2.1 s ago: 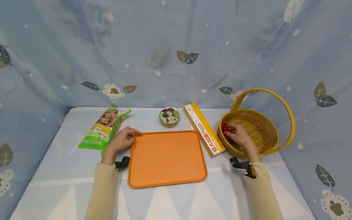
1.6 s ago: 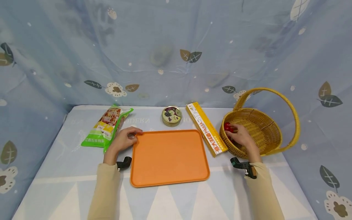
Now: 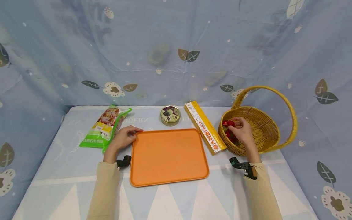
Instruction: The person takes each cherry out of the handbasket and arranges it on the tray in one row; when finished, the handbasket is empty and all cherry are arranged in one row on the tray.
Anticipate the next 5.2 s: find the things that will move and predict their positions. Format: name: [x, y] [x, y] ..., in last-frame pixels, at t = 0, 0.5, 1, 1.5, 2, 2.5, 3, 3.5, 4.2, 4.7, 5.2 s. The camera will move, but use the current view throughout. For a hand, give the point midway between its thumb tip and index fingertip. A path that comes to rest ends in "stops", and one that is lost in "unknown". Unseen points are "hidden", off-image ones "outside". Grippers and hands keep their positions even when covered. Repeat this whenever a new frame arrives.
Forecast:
red cherry: [231, 123] [230, 122] [171, 138] [150, 147] [144, 149] stops
dark red cherry: hidden hidden [230, 131] [230, 131] [230, 131] [230, 131] [230, 131] [230, 131] [230, 131] [229, 131] [238, 120]
right hand: [230, 123] [226, 123] [170, 139] [148, 148] [142, 151] [142, 151] [147, 149] [178, 132] [226, 120] [225, 124] [234, 118]

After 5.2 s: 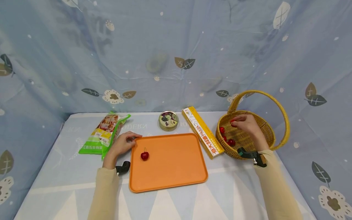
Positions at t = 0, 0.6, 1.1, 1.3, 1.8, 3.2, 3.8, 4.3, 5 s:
dark red cherry: [234, 123] [227, 118] [177, 139] [162, 148] [153, 155] stops
red cherry: [222, 130] [222, 130] [222, 130] [222, 130] [222, 130] [222, 130] [222, 130] [224, 127] [192, 131]
right hand: [230, 122] [224, 118] [175, 139] [161, 147] [152, 153] [161, 147] [225, 118] [222, 126] [190, 133]

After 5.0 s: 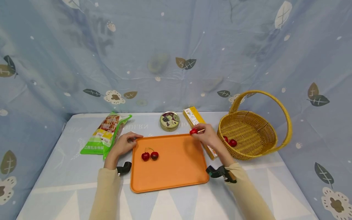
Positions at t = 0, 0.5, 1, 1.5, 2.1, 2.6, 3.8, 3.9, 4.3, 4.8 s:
red cherry: [194, 131] [165, 154] [162, 155] stops
red cherry: [225, 139] [225, 139] [225, 139] [225, 139] [225, 139] hidden [219, 123] [210, 128] [183, 145] [171, 152]
right hand: [191, 133] [161, 155] [157, 156] [172, 149] [228, 131] [222, 139] [219, 123] [209, 127] [181, 146] [168, 154]

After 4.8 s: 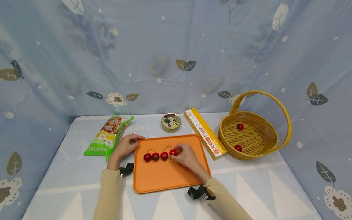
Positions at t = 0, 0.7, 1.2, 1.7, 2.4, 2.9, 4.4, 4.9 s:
dark red cherry: [240, 127] [240, 127] [240, 127] [237, 124] [232, 120] [195, 137] [179, 155] [179, 155]
right hand: [170, 154] [170, 153] [212, 122] unknown

